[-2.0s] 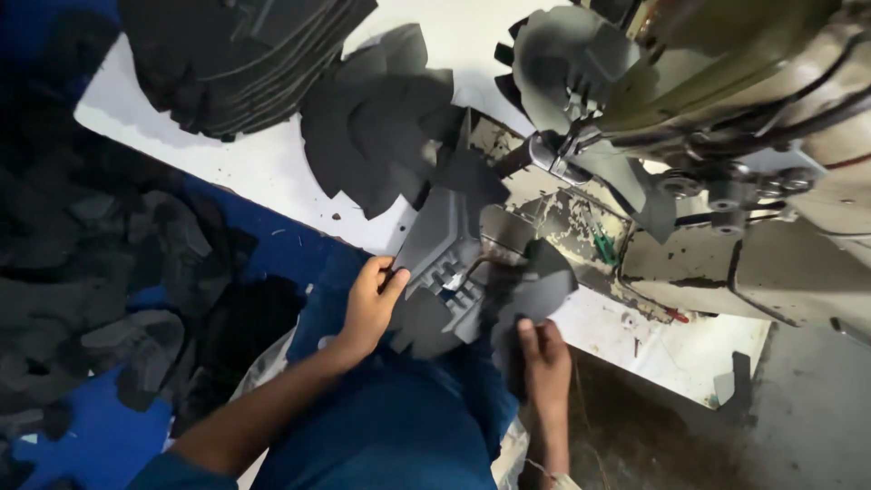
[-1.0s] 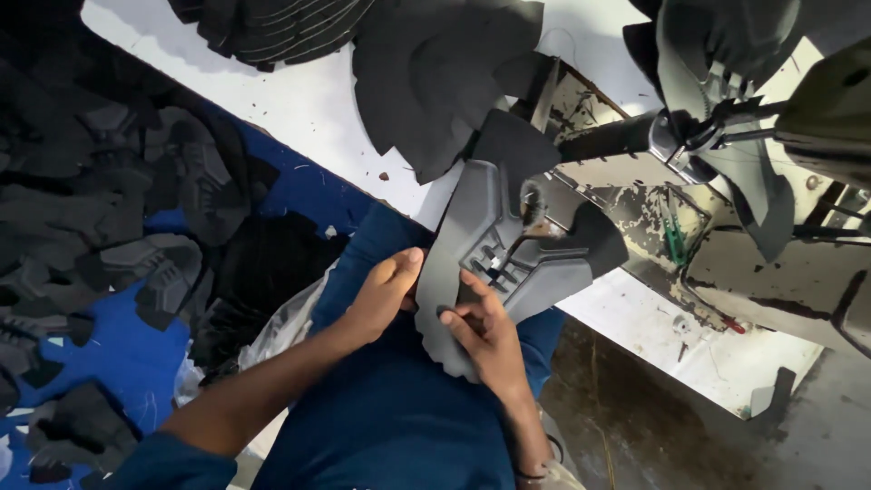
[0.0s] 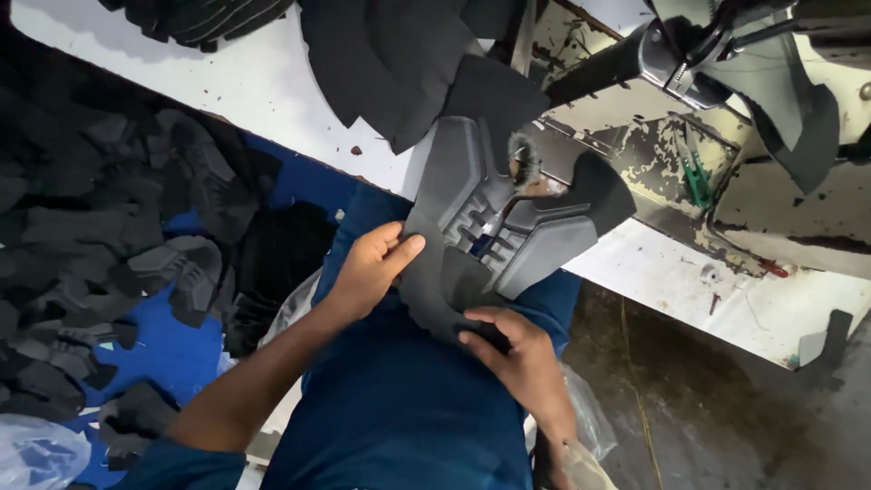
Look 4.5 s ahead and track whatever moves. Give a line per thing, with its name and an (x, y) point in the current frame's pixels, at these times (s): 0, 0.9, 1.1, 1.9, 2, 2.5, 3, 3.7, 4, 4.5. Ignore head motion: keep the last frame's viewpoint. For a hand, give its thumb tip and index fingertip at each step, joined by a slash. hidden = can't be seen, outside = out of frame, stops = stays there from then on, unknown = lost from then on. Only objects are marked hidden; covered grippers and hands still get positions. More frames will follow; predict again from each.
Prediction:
grey and black shoe upper: (490, 220) (497, 230) (543, 245) (750, 196) (753, 166) (764, 109) (750, 92) outside outside outside
curved grey toe strip: (433, 306) (432, 341) (439, 361) (547, 271) (553, 231) (571, 129) (579, 110) (630, 149) (607, 163) (659, 125)
metal scissors: (523, 82) (523, 82) (523, 82) (523, 82) (523, 82) (523, 82) (523, 82) (523, 82) (523, 82) (558, 42)
left hand: (419, 240)/(427, 245) (427, 267)/(434, 255) (446, 310)/(454, 294) (606, 216)/(636, 181) (628, 171)/(658, 140) (671, 81)/(701, 65) (670, 48)/(682, 38) (662, 101)/(675, 47) (673, 83)/(671, 33) (521, 32)/(554, 64)
right hand: (462, 341)/(468, 313) (501, 304)/(518, 272) (503, 321)/(518, 284) (634, 252)/(651, 233) (642, 226)/(657, 211) (661, 170)/(649, 170) (674, 131)/(664, 134) (698, 129)/(704, 116) (701, 202)/(714, 197) (504, 170)/(522, 154)

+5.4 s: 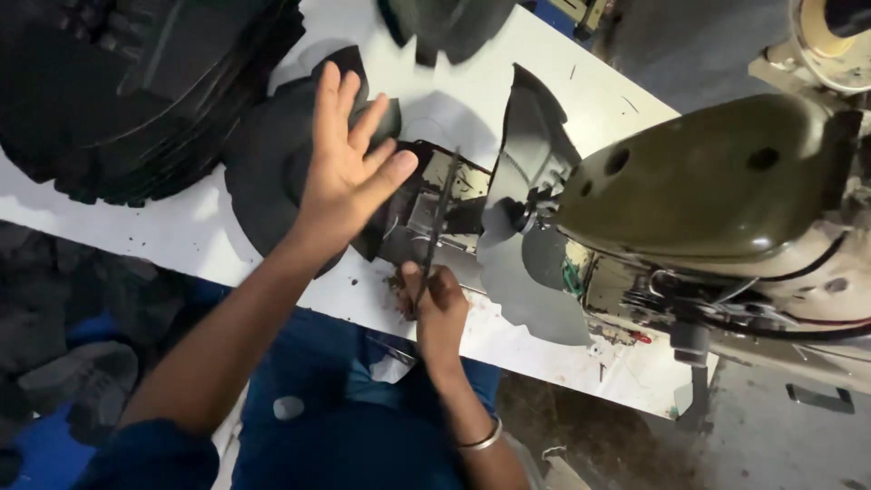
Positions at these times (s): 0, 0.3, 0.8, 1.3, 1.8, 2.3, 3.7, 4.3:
grey and black shoe upper: (535, 163) (530, 161) (528, 164) (534, 156) (548, 170) (527, 204) (483, 305) (523, 277)
curved grey toe strip: (504, 269) (515, 285) (516, 274) (516, 269) (523, 270) (524, 265) (518, 186) (501, 146)
metal scissors: (434, 238) (418, 224) stops
left hand: (402, 161)/(337, 69) (480, 290)/(511, 257) (500, 279)/(519, 256) (508, 270)/(519, 247) (517, 287)/(522, 243) (513, 285)/(523, 246) (488, 256)/(508, 229) (508, 254)/(504, 216)
right hand: (409, 268)/(412, 284) (483, 308)/(498, 290) (541, 254)/(557, 223) (538, 255)/(555, 227) (536, 257)/(555, 230) (533, 249)/(554, 227) (517, 270)/(537, 247) (545, 254)/(550, 237)

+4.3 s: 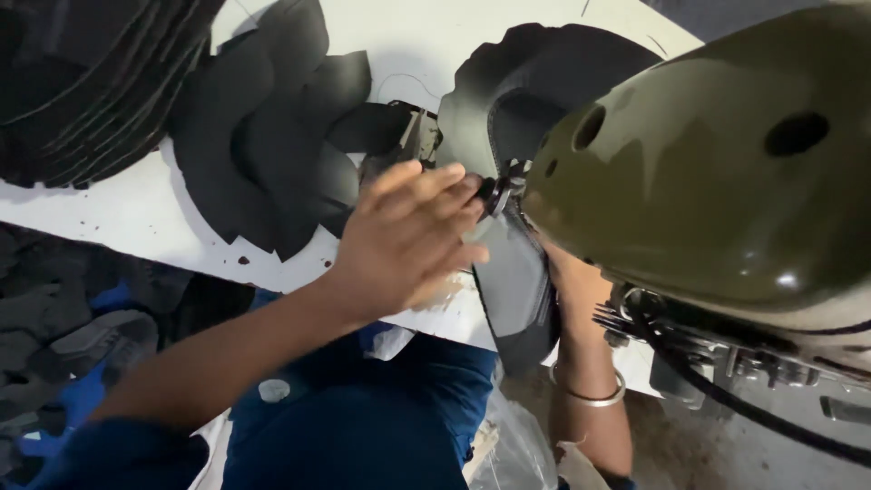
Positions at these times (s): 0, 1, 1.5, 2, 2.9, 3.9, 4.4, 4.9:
grey and black shoe upper: (514, 252) (573, 100) (534, 140) stops
curved grey toe strip: (476, 88) (483, 61) (444, 69) stops
curved grey toe strip: hidden hidden (268, 163) (272, 232) (383, 332) (495, 330) (364, 367) (359, 382)
grey and black shoe upper: hidden hidden outside outside outside (411, 274) (426, 274) (427, 283)
left hand: (477, 238)/(470, 189) (485, 164)/(473, 147) (246, 147)/(166, 92) (306, 297)/(299, 280) outside (341, 326)/(337, 327) (321, 325)/(344, 334) (340, 350)/(348, 343)
right hand: (539, 225)/(546, 204) (570, 298)/(581, 274) unknown

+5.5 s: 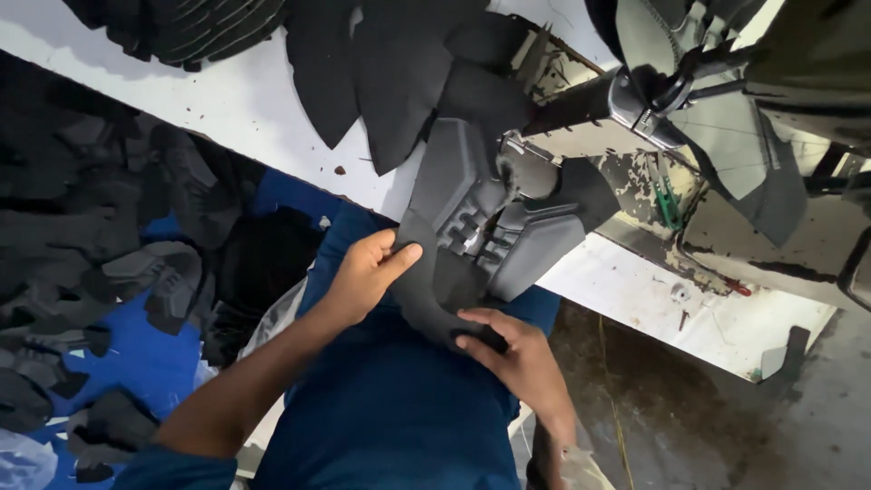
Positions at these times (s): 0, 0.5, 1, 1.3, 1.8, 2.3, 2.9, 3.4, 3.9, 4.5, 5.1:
curved grey toe strip: (429, 306) (429, 341) (514, 310) (483, 318) (489, 192) (519, 171) (528, 179) (495, 180) (514, 179) (556, 207) (648, 172)
grey and black shoe upper: (487, 225) (516, 225) (647, 321) (683, 255) (682, 169) (693, 157) (695, 158) (687, 159) (703, 146) (678, 67) outside
left hand: (416, 250)/(427, 252) (433, 298)/(443, 284) (507, 349)/(532, 309) (567, 252)/(603, 218) (620, 129)/(652, 109) (623, 126)/(657, 105) (628, 130)/(652, 108) (621, 124)/(651, 105) (632, 110)/(647, 101) (623, 115)/(630, 92) (639, 138)/(643, 84)
right hand: (460, 345)/(463, 313) (505, 302)/(510, 271) (533, 340)/(577, 300) (605, 281)/(630, 252) (620, 199)/(615, 194) (710, 236)/(707, 248) (745, 212)/(756, 201) (654, 209)/(625, 212) (674, 182)/(664, 179) (682, 155)/(680, 144) (660, 273)/(646, 271)

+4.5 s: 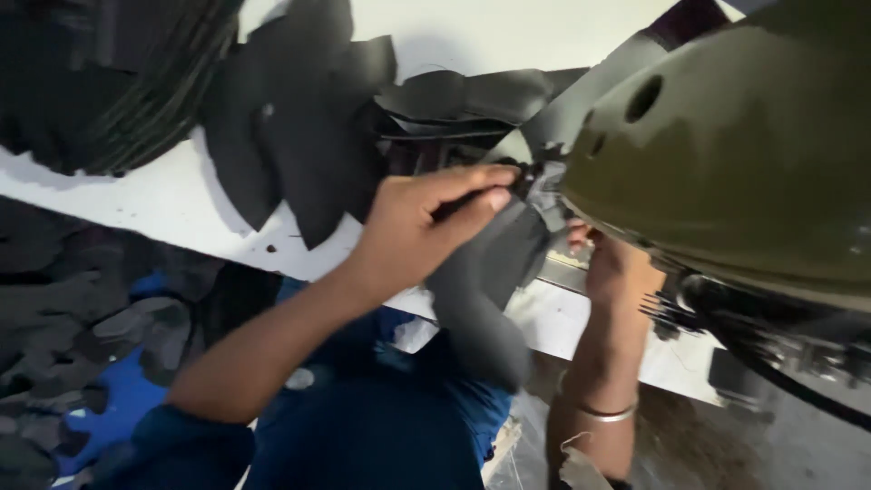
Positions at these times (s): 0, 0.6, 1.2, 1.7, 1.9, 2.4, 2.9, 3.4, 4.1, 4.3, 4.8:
grey and black shoe upper: (470, 103) (470, 103) (440, 8) outside outside outside hidden hidden hidden hidden hidden
curved grey toe strip: (408, 109) (408, 109) (403, 73) (374, 137) (373, 111) outside hidden hidden hidden hidden hidden
metal scissors: (409, 176) (409, 176) (418, 198) (429, 198) (438, 191) (428, 203) (427, 156) stops
curved grey toe strip: (463, 286) (518, 274) (508, 247) (508, 247) (508, 247) (508, 247) (529, 244) (540, 246) (546, 227) (542, 229) (526, 218)
grey and black shoe upper: (551, 150) (581, 110) (556, 78) (556, 78) (556, 78) (556, 78) (560, 95) (581, 69) (600, 73) (573, 101) (561, 182)
left hand: (496, 209)/(506, 180) (517, 228)/(518, 170) (360, 30)/(380, 21) (344, 130)/(322, 112) (317, 70)/(311, 75) (338, 103)/outside (500, 268)/(509, 217) (500, 257)/(525, 228) (521, 255)/(525, 194) (515, 254)/(522, 198) (502, 282)/(513, 219)
right hand: (606, 201)/(607, 185) (613, 308)/(599, 306) (402, 243)/(442, 235) (413, 242)/(420, 226) (420, 241)/(417, 226) (422, 223)/(428, 230) (636, 241)/(633, 235) (584, 175)/(612, 139) (571, 193)/(598, 160) (562, 199)/(589, 166) (555, 210)/(567, 209)

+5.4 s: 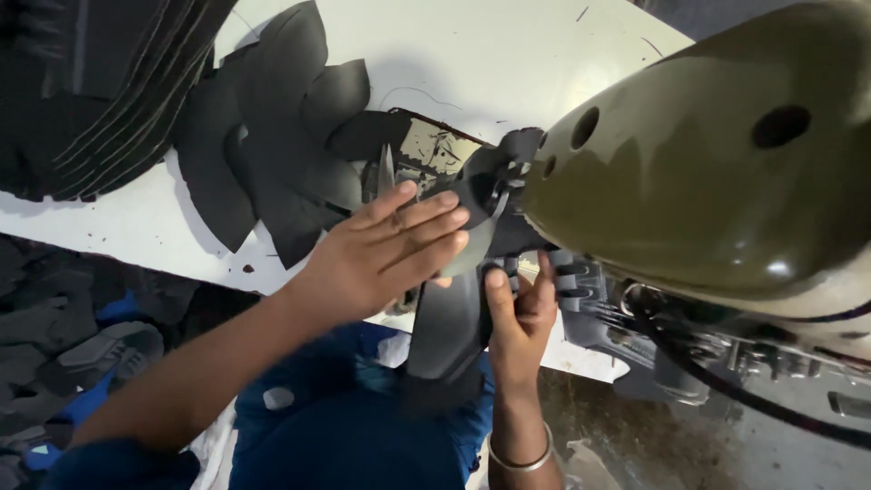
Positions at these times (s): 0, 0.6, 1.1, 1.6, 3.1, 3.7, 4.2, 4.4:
curved grey toe strip: (479, 184) (494, 134) (459, 109) (470, 106) (451, 94) stops
grey and black shoe upper: (463, 299) (480, 271) (511, 202) (542, 131) (549, 133) stops
curved grey toe strip: hidden hidden hidden hidden (369, 292) (403, 346) (398, 374) (405, 376)
grey and black shoe upper: (75, 54) (75, 54) (75, 54) (75, 54) (75, 54) (46, 9) outside (75, 5)
left hand: (448, 275)/(462, 232) (459, 242)/(478, 206) (475, 179)/(448, 138) (490, 141)/(484, 135) (320, 300)/(323, 287) outside (29, 36)/outside (2, 41)/outside
right hand: (497, 278)/(534, 249) (509, 238)/(534, 204) (489, 270)/(520, 240) (524, 259)/(530, 230) (353, 317)/(378, 268) (405, 338)/(408, 315) (400, 369)/(399, 342) (406, 365)/(406, 343)

